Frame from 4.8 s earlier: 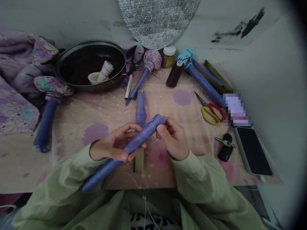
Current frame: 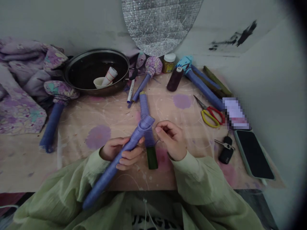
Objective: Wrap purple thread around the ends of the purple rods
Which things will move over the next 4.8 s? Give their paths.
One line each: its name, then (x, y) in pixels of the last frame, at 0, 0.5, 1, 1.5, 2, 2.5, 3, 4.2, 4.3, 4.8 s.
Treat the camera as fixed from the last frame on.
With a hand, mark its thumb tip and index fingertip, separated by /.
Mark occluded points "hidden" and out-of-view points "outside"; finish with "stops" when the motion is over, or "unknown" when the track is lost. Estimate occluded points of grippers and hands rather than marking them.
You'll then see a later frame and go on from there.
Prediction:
long rod fully wrapped in purple thread: (120, 160) (122, 166) (118, 169) (132, 152) (134, 137) (137, 138) (132, 137) (125, 150) (125, 150) (122, 153)
green bamboo spool of purple thread: (148, 132) (149, 128) (147, 127) (142, 129) (141, 129) (141, 129) (141, 129) (144, 132) stops
left hand: (130, 140)/(141, 143) (132, 140)/(137, 150) (130, 143)/(135, 163) (144, 152)/(147, 133) (138, 142)/(146, 121) (143, 139)/(150, 125) (141, 139)/(146, 121) (138, 133)/(142, 121) (138, 133)/(142, 121) (136, 133)/(142, 124)
right hand: (156, 128)/(156, 131) (152, 130)/(151, 130) (152, 136)/(143, 131) (159, 130)/(155, 123) (156, 130)/(156, 124) (156, 132)/(155, 125) (155, 129)/(155, 125) (157, 130)/(156, 134) (158, 130)/(156, 134) (157, 127)/(157, 131)

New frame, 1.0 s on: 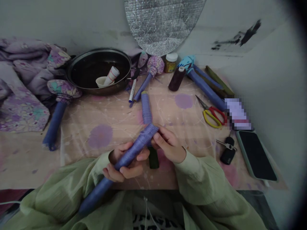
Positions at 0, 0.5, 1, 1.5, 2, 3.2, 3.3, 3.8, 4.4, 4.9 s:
long rod fully wrapped in purple thread: (120, 167) (134, 151) (136, 136) (139, 137) (134, 136) (127, 148) (127, 148) (125, 151) (122, 162) (122, 164)
left hand: (132, 142)/(137, 162) (146, 151)/(149, 132) (140, 141)/(148, 120) (144, 139)/(152, 124) (142, 138)/(148, 120) (140, 132)/(144, 121) (140, 132)/(144, 120) (138, 132)/(144, 124) (138, 134)/(135, 144) (135, 138)/(137, 147)
right hand: (155, 135)/(145, 130) (161, 129)/(157, 122) (158, 129)/(158, 124) (158, 131)/(157, 124) (157, 128)/(157, 124) (159, 129)/(158, 133) (160, 129)/(158, 133) (159, 127)/(159, 131) (155, 127)/(156, 131) (154, 130)/(156, 131)

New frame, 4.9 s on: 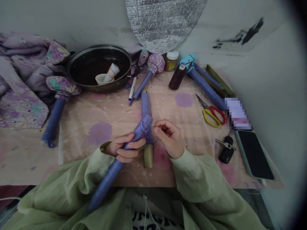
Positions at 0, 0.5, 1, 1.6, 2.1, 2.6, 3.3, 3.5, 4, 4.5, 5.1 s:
long rod fully wrapped in purple thread: (120, 162) (129, 158) (126, 162) (123, 163) (132, 155) (127, 154) (126, 155) (124, 158) (117, 156) (118, 161) (131, 159)
left hand: (134, 136)/(136, 144) (138, 137)/(145, 139) (140, 134)/(147, 139) (138, 138)/(150, 139) (146, 147)/(148, 133) (139, 138)/(143, 131) (139, 136)/(146, 138) (138, 135)/(147, 136) (135, 134)/(147, 131) (130, 133)/(142, 132) (139, 138)/(148, 137)
right hand: (154, 128)/(155, 129) (155, 128)/(156, 129) (156, 127)/(157, 129) (153, 130)/(150, 122) (154, 127)/(154, 126) (155, 126)/(156, 131) stops

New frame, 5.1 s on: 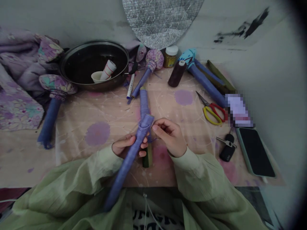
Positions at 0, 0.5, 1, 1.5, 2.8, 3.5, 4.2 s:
long rod fully wrapped in purple thread: (130, 160) (130, 159) (129, 160) (130, 158) (121, 161) (129, 158) (130, 156)
left hand: (137, 139)/(147, 137) (140, 142)/(147, 136) (143, 143)/(145, 136) (142, 139)/(147, 132) (136, 142)/(144, 136) (135, 141)/(145, 136) (139, 138)/(145, 135)

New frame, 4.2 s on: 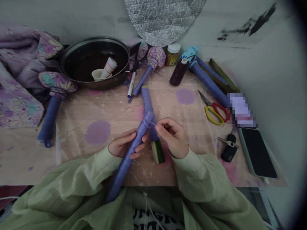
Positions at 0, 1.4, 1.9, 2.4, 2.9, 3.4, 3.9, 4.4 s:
long rod fully wrapped in purple thread: (130, 155) (120, 165) (121, 162) (123, 162) (133, 157) (131, 156) (129, 153) (128, 155)
green bamboo spool of purple thread: (152, 127) (148, 125) (148, 126) (146, 123) (144, 124) (144, 123) (148, 125) (147, 127)
left hand: (140, 137)/(146, 134) (136, 139)/(148, 138) (136, 138)/(147, 136) (136, 140)/(148, 148) (142, 145)/(142, 124) (145, 149)/(145, 123) (141, 145)/(137, 121) (141, 148)/(138, 121)
right hand: (156, 126)/(156, 130) (153, 127)/(154, 130) (152, 127)/(154, 130) (150, 133)/(144, 124) (154, 128)/(149, 124) (150, 128)/(148, 125) (152, 131)/(153, 134) (153, 128)/(155, 132)

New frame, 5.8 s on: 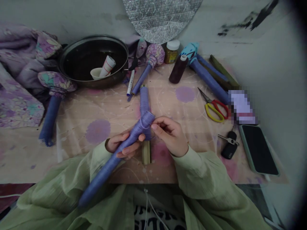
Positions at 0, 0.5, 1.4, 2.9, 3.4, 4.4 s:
long rod fully wrapped in purple thread: (117, 159) (117, 159) (132, 150) (124, 153) (122, 158) (121, 155)
left hand: (129, 134)/(140, 139) (127, 132)/(134, 142) (146, 146)/(145, 130) (131, 137)/(146, 135) (131, 135)/(147, 144) (134, 140)/(144, 129)

